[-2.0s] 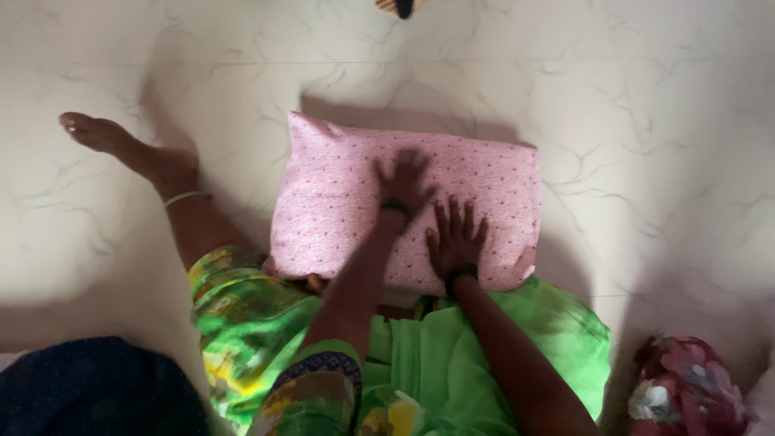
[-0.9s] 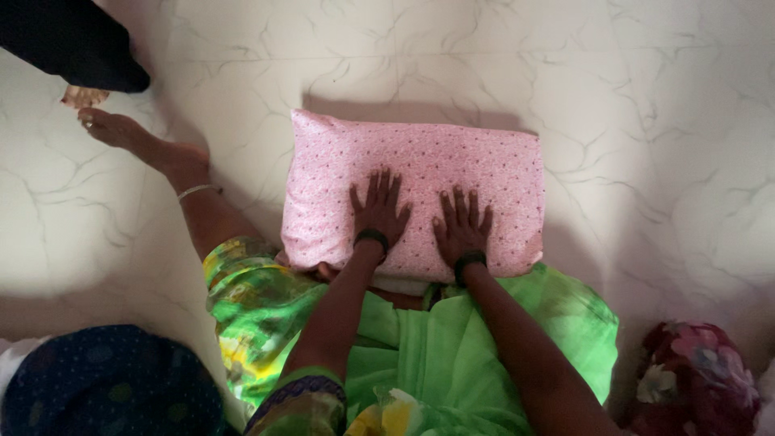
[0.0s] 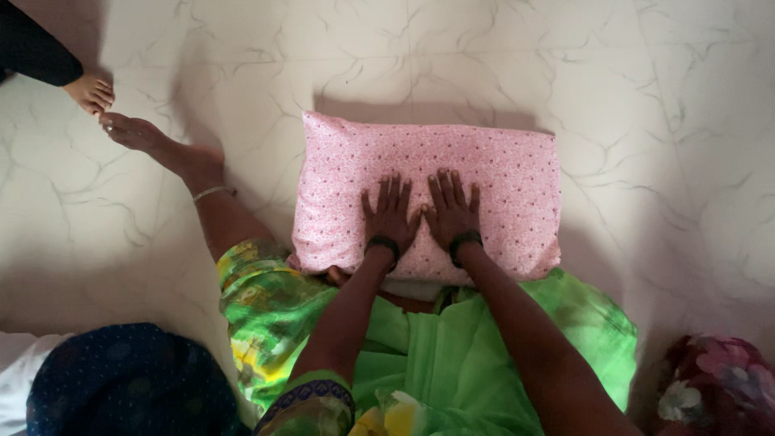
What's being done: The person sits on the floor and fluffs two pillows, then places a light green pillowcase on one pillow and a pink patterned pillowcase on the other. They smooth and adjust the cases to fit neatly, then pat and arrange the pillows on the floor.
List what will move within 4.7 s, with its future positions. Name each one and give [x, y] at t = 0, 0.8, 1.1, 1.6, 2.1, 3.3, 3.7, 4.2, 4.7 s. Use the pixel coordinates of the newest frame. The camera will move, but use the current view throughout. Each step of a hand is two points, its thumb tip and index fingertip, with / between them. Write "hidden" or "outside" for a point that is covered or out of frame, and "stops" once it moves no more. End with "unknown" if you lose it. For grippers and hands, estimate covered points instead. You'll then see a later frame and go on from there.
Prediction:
pillow in pink patterned pillowcase: [427, 201] [427, 204] [428, 194] [438, 191] [453, 202] [432, 185] [426, 188] [426, 199] [423, 194]
left hand: [418, 212]/[405, 180] [410, 215]/[398, 185] [367, 207]/[335, 189] [329, 200]/[294, 186] [264, 153]/[268, 147] [335, 197]/[317, 181] [418, 182]/[414, 154] [416, 208]/[412, 177] [413, 205]/[409, 174]
right hand: [426, 207]/[434, 177] [442, 216]/[451, 185] [499, 210]/[529, 193] [531, 199]/[572, 179] [608, 179]/[618, 157] [557, 202]/[559, 192] [448, 184]/[454, 156] [442, 214]/[449, 182] [440, 209]/[448, 177]

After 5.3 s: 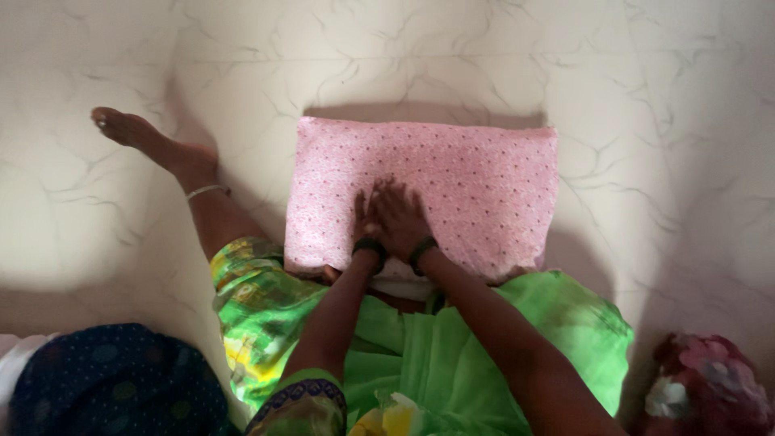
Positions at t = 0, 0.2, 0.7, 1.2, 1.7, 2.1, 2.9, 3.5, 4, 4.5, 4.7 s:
pillow in pink patterned pillowcase: [421, 200] [420, 201] [417, 202] [419, 198] [420, 203] [420, 200] [427, 191] [426, 193] [433, 191] [440, 202] [436, 197]
left hand: [402, 220]/[399, 187] [401, 221]/[397, 188] [408, 215]/[397, 183] [501, 235]/[494, 201] [363, 199]/[329, 176] [315, 218]/[283, 215] [338, 208]/[333, 194] [311, 214]/[302, 230] [342, 199]/[326, 180] [373, 225]/[356, 194] [373, 216]/[354, 189]
right hand: [376, 226]/[381, 195] [375, 212]/[378, 181] [476, 207]/[505, 184] [476, 219]/[500, 192] [474, 213]/[500, 189] [506, 204]/[541, 197] [513, 213]/[526, 196] [527, 211]/[544, 220] [510, 202]/[528, 185] [348, 208]/[357, 174] [391, 174]/[410, 141]

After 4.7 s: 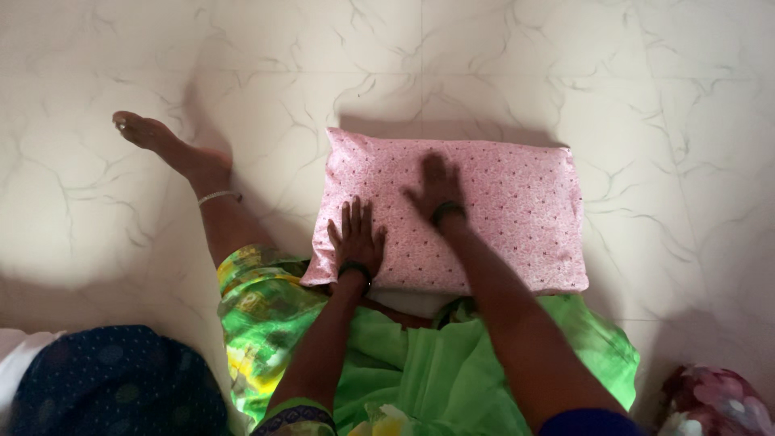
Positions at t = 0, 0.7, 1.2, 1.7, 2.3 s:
pillow in pink patterned pillowcase: [449, 214] [447, 216] [444, 218] [432, 221] [430, 225]
left hand: [385, 230]/[367, 202] [425, 227]/[406, 196] [473, 230]/[476, 203] [415, 216]/[408, 187] [412, 218]/[405, 189]
right hand: [406, 189]/[426, 156] [525, 217]/[561, 204] [522, 219]/[558, 206] [493, 223]/[525, 199] [418, 225]/[436, 191]

